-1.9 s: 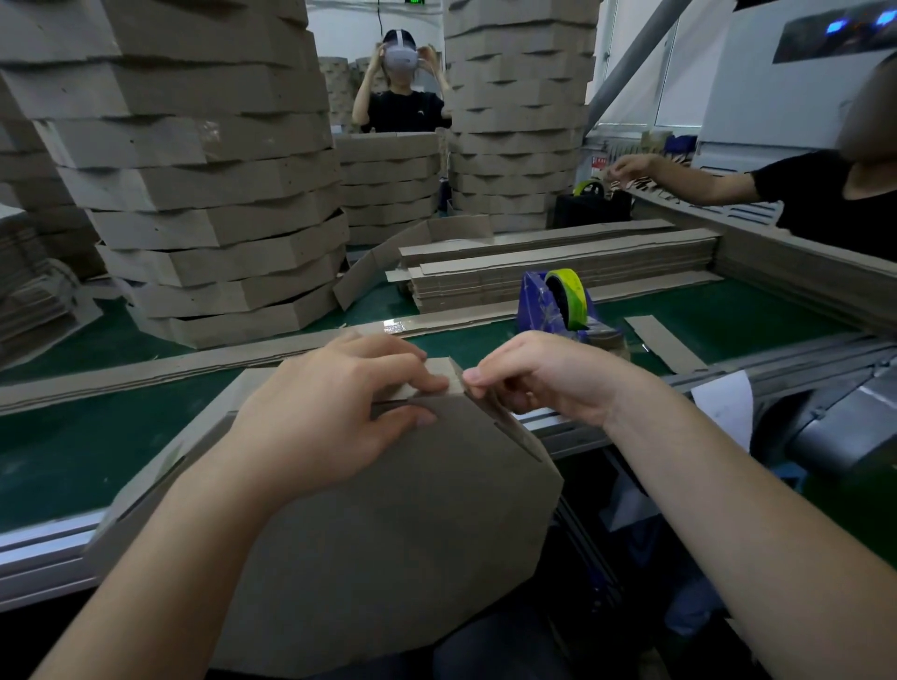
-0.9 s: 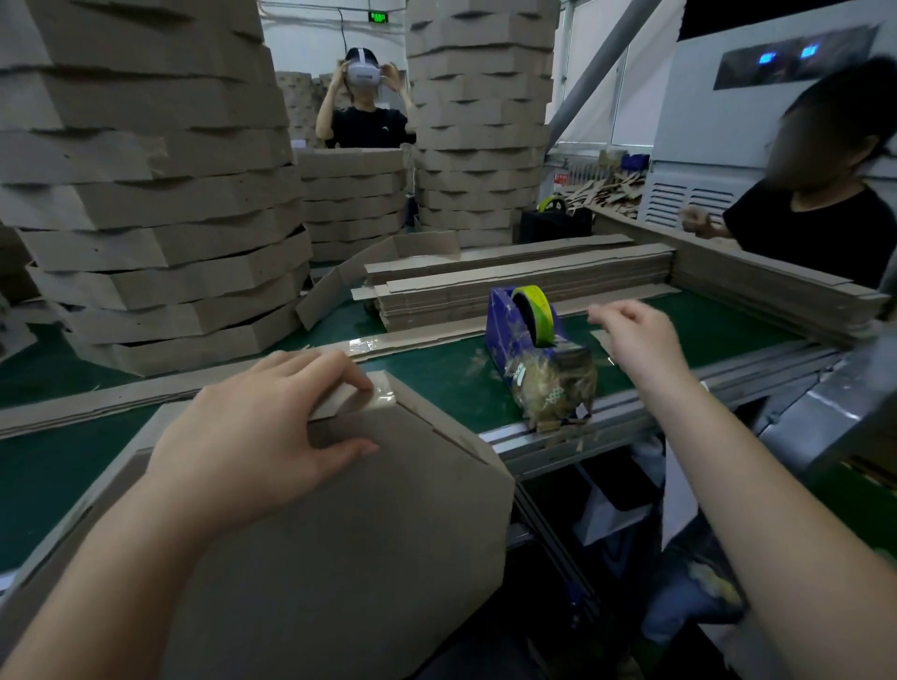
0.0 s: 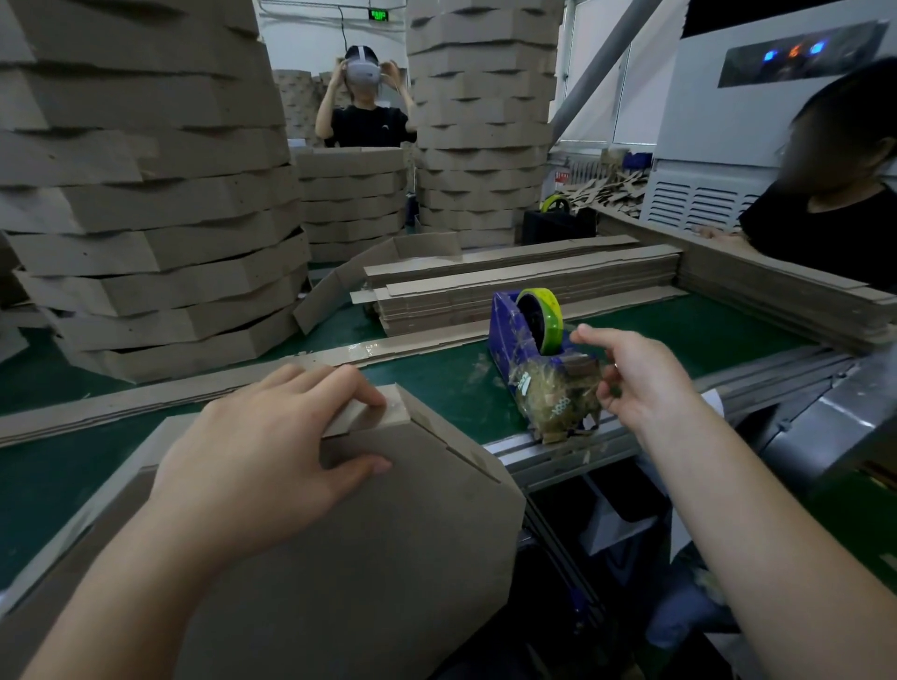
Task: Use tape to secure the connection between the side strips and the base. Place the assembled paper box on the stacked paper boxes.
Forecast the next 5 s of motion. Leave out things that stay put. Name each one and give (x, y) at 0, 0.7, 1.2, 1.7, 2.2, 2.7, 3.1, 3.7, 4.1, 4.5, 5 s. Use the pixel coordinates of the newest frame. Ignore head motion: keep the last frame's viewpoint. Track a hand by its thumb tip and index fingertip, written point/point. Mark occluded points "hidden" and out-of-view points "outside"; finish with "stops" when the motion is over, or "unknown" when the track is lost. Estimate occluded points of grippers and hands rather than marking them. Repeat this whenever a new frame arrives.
assembled octagonal cardboard box: (308, 558) (311, 558) (306, 564) (303, 567) (300, 571) (287, 576) (285, 583) (240, 619) (143, 378) outside outside
piece of clear tape: hidden (518, 374) (394, 402) (390, 405) (383, 407) (366, 412) (349, 423) (312, 446) (251, 196) outside outside
left hand: (393, 460)/(378, 405) (400, 463)/(370, 409) (386, 485)/(349, 429) (380, 489)/(339, 417) (366, 485)/(352, 417) (359, 482)/(339, 416) (361, 488)/(318, 432) (197, 586)/(234, 406) outside unknown
right hand: (573, 330)/(573, 344) (515, 368)/(529, 390) (404, 387)/(410, 407) (398, 392)/(404, 413) (380, 393)/(409, 420) (376, 408)/(449, 449) (347, 398)/(318, 392) (268, 507)/(267, 391) outside unknown

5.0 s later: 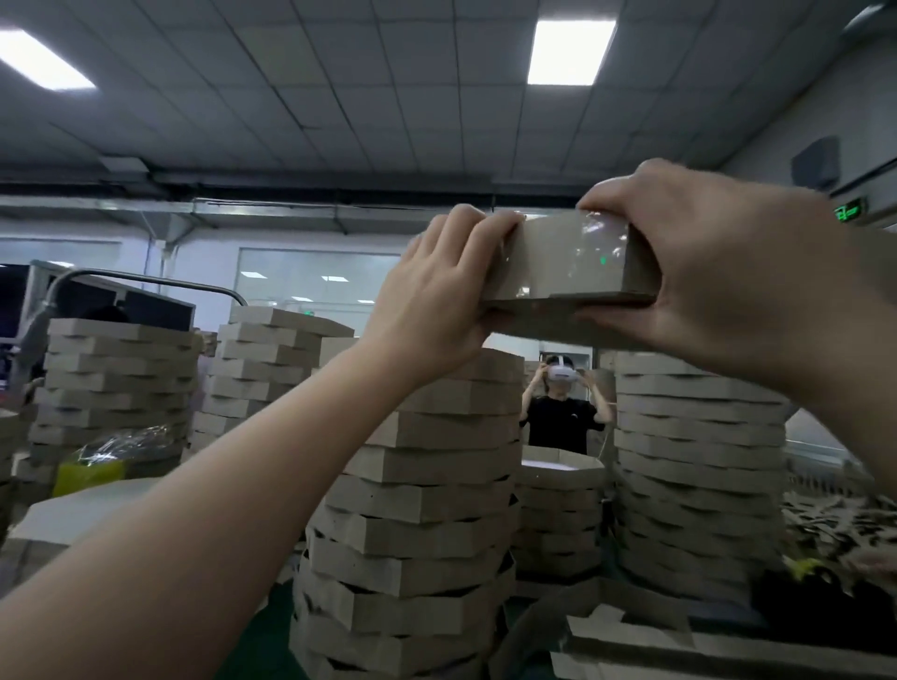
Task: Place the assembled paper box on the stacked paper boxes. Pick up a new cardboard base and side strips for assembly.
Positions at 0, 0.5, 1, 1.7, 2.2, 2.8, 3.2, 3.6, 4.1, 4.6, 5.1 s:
assembled octagonal cardboard box: (617, 287) (473, 309) (429, 321) stops
flat octagonal cardboard base: (91, 512) (91, 512) (91, 512) (91, 512) (91, 512) (168, 497) (161, 503) (166, 480) (191, 562) outside outside
left hand: (501, 316)/(504, 217) (385, 315)/(401, 269) (367, 315)/(391, 291) (352, 335)/(391, 295) (268, 459)/(276, 435) (172, 543)/(174, 527) (171, 536)/(180, 527) (184, 476)/(195, 463) (136, 640)/(174, 593) (336, 571)/(314, 517) (441, 677)/outside
right hand: (569, 303)/(590, 198) (451, 325)/(463, 273) (438, 329)/(431, 294) (430, 339)/(433, 302) (351, 402)/(347, 350) (371, 387)/(385, 338) (374, 391)/(384, 343) (368, 416)/(374, 360) (397, 440)/(369, 460) outside outside

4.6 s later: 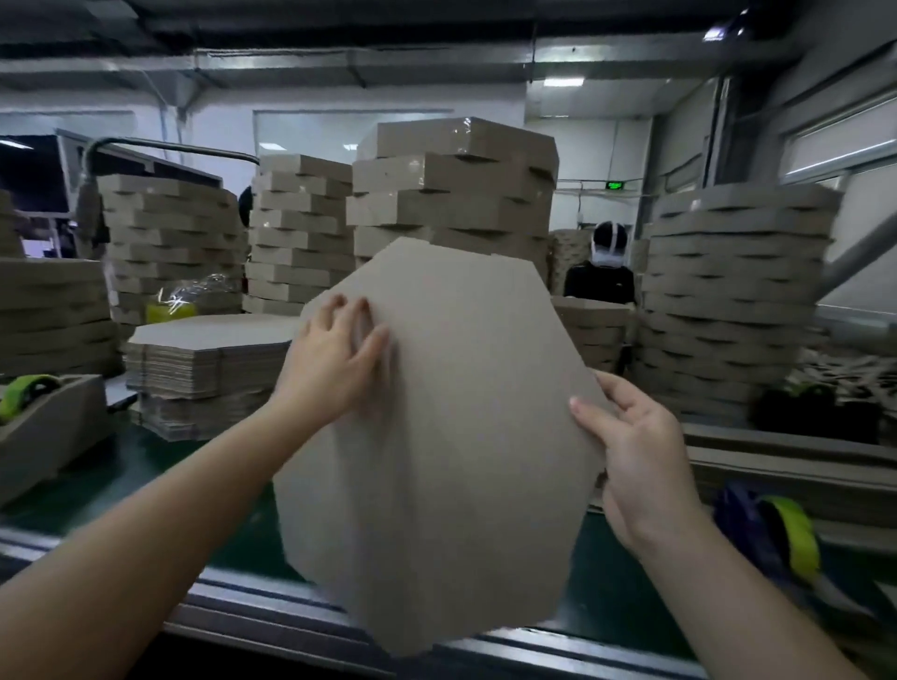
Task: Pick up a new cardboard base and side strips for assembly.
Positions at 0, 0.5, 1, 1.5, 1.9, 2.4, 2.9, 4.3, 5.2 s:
flat octagonal cardboard base: (437, 449) (460, 579) (512, 644) outside outside stops
long creased cardboard side strip: (417, 447) (417, 447) (417, 447) (541, 488) (535, 487) (534, 442) (544, 472) (652, 159) hidden
left hand: (384, 326)/(362, 295) (468, 391)/(459, 409) (522, 502)/(511, 518) (535, 508)/(509, 530) (512, 479)/(491, 512) (426, 446)/(440, 466) (399, 416)/(403, 412) (409, 269)/(415, 268) (356, 64)/(366, 64)
right hand: (568, 397)/(565, 371) (577, 442)/(586, 400) (550, 503)/(549, 511) (535, 495)/(542, 482) (530, 495)/(542, 478) (518, 444)/(530, 423) (555, 494)/(556, 455) (643, 285)/(629, 296) outside

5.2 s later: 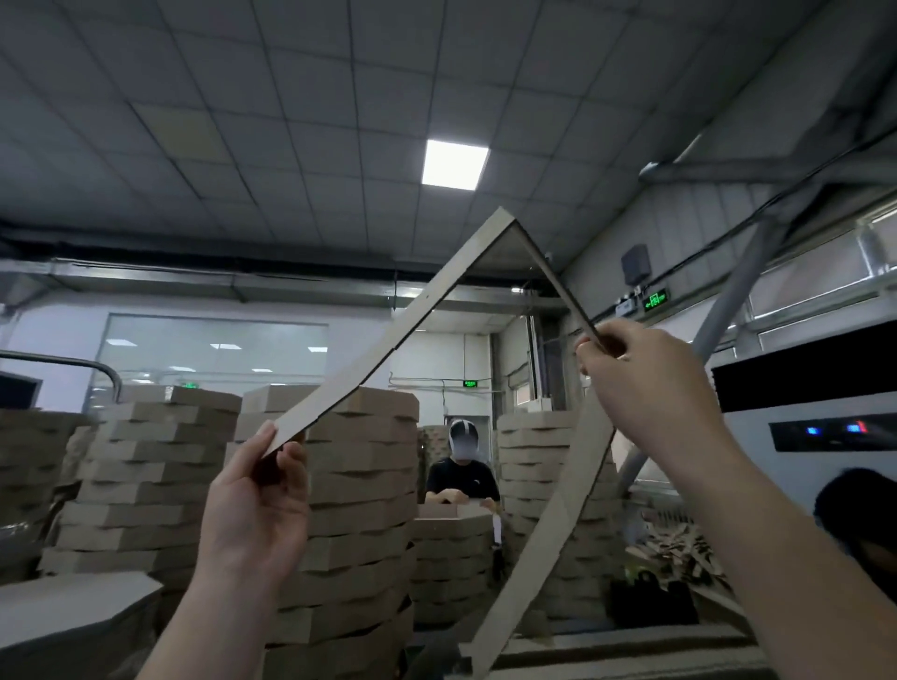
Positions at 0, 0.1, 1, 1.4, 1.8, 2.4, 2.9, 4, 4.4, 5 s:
long creased cardboard side strip: (505, 215) (512, 188) (735, 464) (657, 658) outside outside outside outside outside outside
left hand: (280, 422)/(286, 418) (283, 414)/(288, 412) (434, 507)/(437, 512) (527, 577)/(534, 586) (577, 624)/(593, 632) outside outside/(429, 658) outside outside outside
right hand: (579, 337)/(580, 364) (600, 320)/(605, 349) (756, 665)/(773, 665) outside (556, 582)/(551, 570) outside/(483, 674) outside/(497, 661) outside outside outside

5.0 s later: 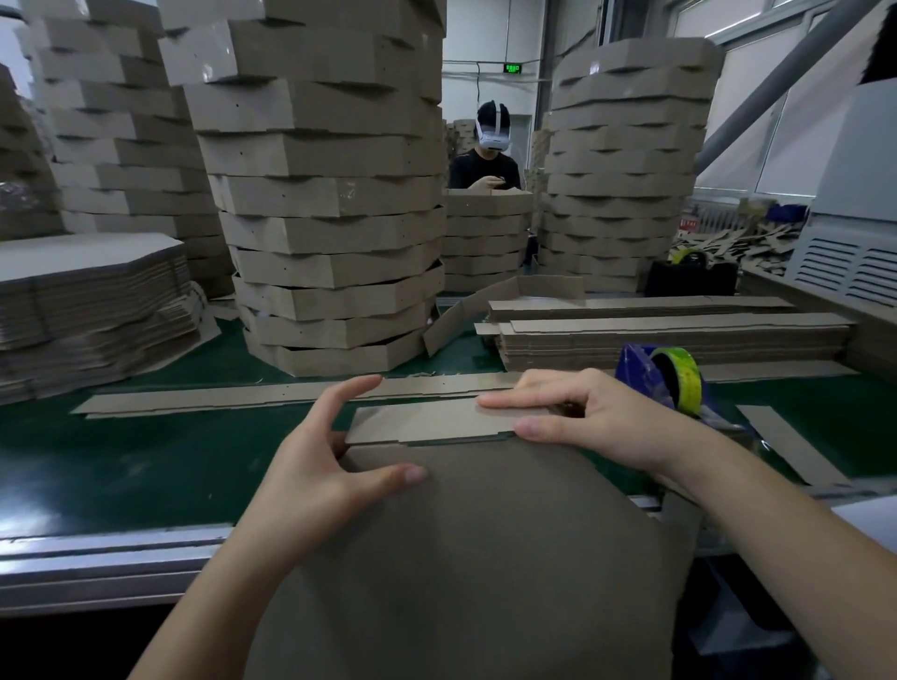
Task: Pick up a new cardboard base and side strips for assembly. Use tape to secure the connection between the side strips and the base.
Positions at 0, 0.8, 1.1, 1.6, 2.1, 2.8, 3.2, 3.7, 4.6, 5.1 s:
flat octagonal cardboard base: (465, 589) (462, 607) (457, 614) (474, 602) (521, 614) (521, 630) (529, 627) (524, 634) (498, 638) (516, 643)
long creased cardboard side strip: (673, 505) (676, 513) (676, 519) (670, 507) (547, 437) (552, 444) (557, 442) (547, 441) (550, 449) (553, 451)
piece of clear tape: hidden hidden hidden hidden hidden hidden (726, 455) (646, 443) (509, 483) (515, 484)
left hand: (428, 487)/(391, 374) (426, 495)/(399, 392) (398, 464)/(418, 427) (482, 465)/(519, 439) (492, 470)/(527, 439) (500, 476)/(532, 444) (504, 471)/(534, 433) (513, 470)/(507, 448) (493, 479)/(513, 448) (549, 473)/(513, 454)
right hand: (513, 426)/(477, 404) (516, 434)/(475, 411) (514, 470)/(472, 419) (535, 471)/(493, 418) (560, 437)/(530, 398) (711, 400)/(722, 408) (738, 459)/(738, 483) (661, 448)/(647, 458) (512, 462)/(497, 507) (519, 497)/(491, 515)

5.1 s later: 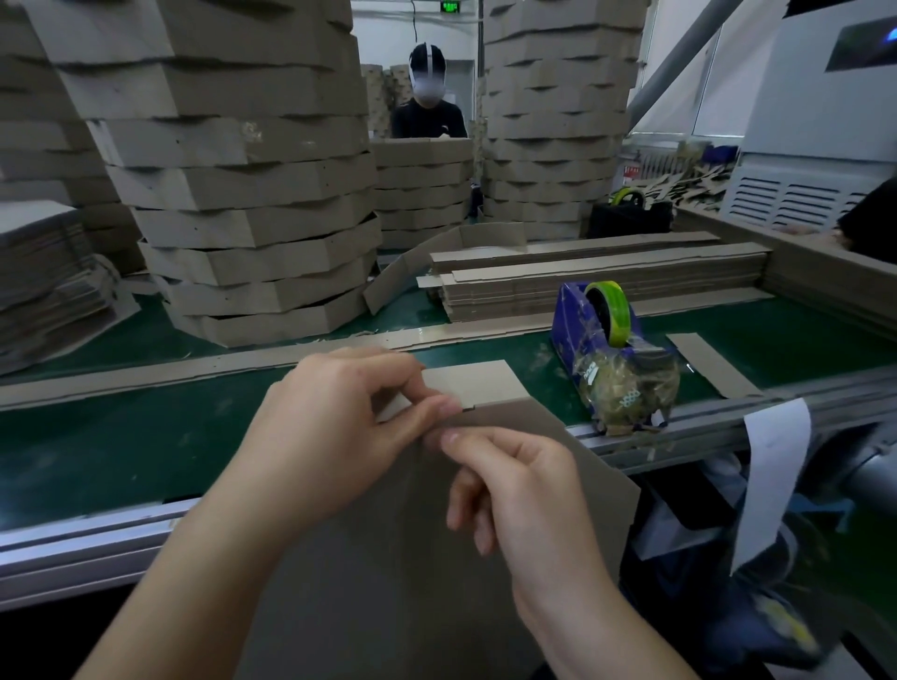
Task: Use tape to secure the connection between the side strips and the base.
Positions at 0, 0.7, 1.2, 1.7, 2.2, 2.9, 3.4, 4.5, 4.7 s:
flat octagonal cardboard base: (421, 568) (420, 560) (429, 559) (429, 576) (403, 587) (414, 593) (413, 599) (416, 585) (415, 589)
long creased cardboard side strip: (469, 384) (464, 389) (509, 406) (456, 404) (422, 423) (486, 418) (492, 419) (491, 410) (490, 412)
piece of clear tape: hidden hidden hidden hidden hidden hidden hidden (473, 445) (454, 442)
left hand: (461, 403)/(435, 393) (431, 483)/(441, 393) (488, 431)/(487, 344) (358, 483)/(366, 415) (320, 487)/(340, 426) (452, 444)/(477, 405) (449, 445)/(477, 409) (451, 438)/(450, 427) (440, 440)/(448, 430)
right hand: (440, 434)/(414, 455) (507, 360)/(495, 415) (498, 388)/(495, 451) (498, 390)/(491, 381) (475, 414)/(459, 399) (606, 307)/(594, 311) (637, 330)/(643, 335) (484, 442)/(479, 453) (466, 432)/(451, 456)

